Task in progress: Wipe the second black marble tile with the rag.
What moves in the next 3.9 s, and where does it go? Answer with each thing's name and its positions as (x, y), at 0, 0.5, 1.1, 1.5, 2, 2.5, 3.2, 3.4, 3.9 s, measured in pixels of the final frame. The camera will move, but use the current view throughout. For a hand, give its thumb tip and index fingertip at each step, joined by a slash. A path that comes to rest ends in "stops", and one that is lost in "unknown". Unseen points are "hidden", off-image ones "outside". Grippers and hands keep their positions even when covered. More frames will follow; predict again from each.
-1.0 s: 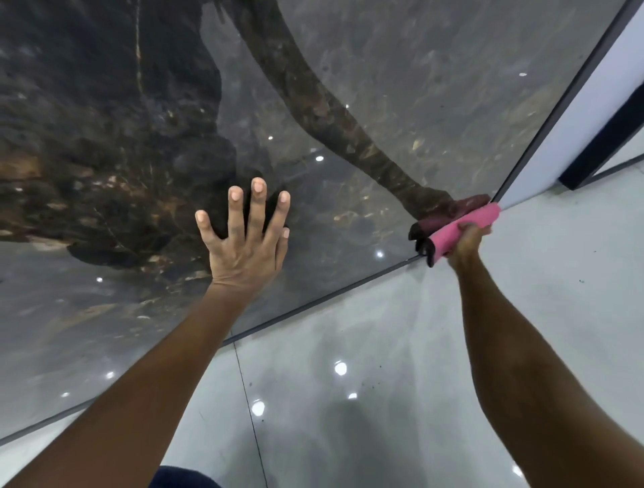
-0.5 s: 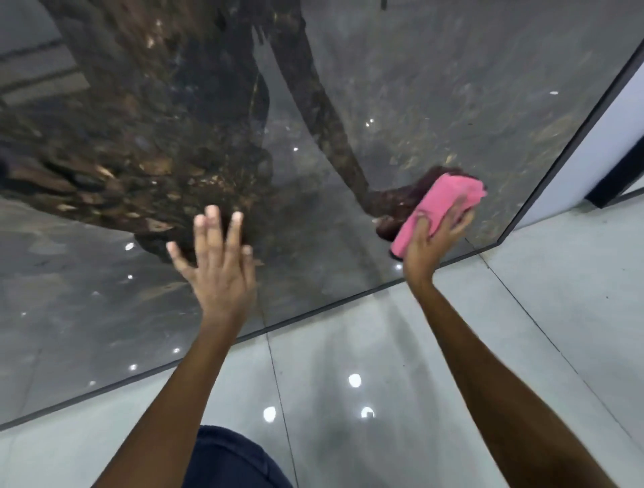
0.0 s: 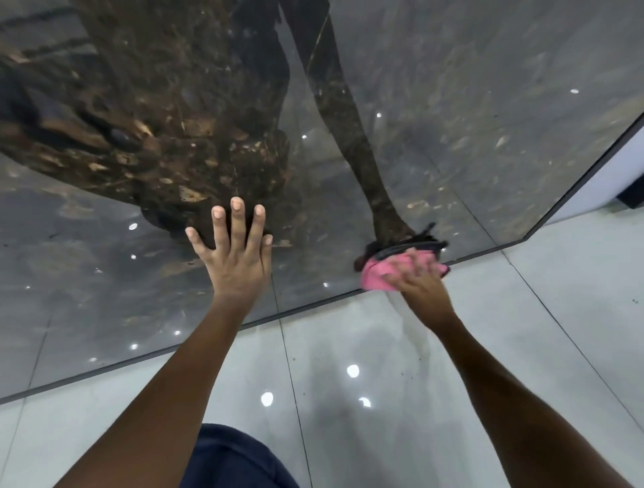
pink rag with black edge: (401, 269) (356, 285) (313, 301) (119, 285) hidden hidden hidden hidden hidden
left hand: (267, 232)/(252, 204) (269, 235)/(253, 209) (207, 290)/(218, 273) outside unknown
right hand: (403, 279)/(381, 261) (353, 262)/(375, 271) (297, 301)/(320, 294) (68, 286)/(157, 265) unknown

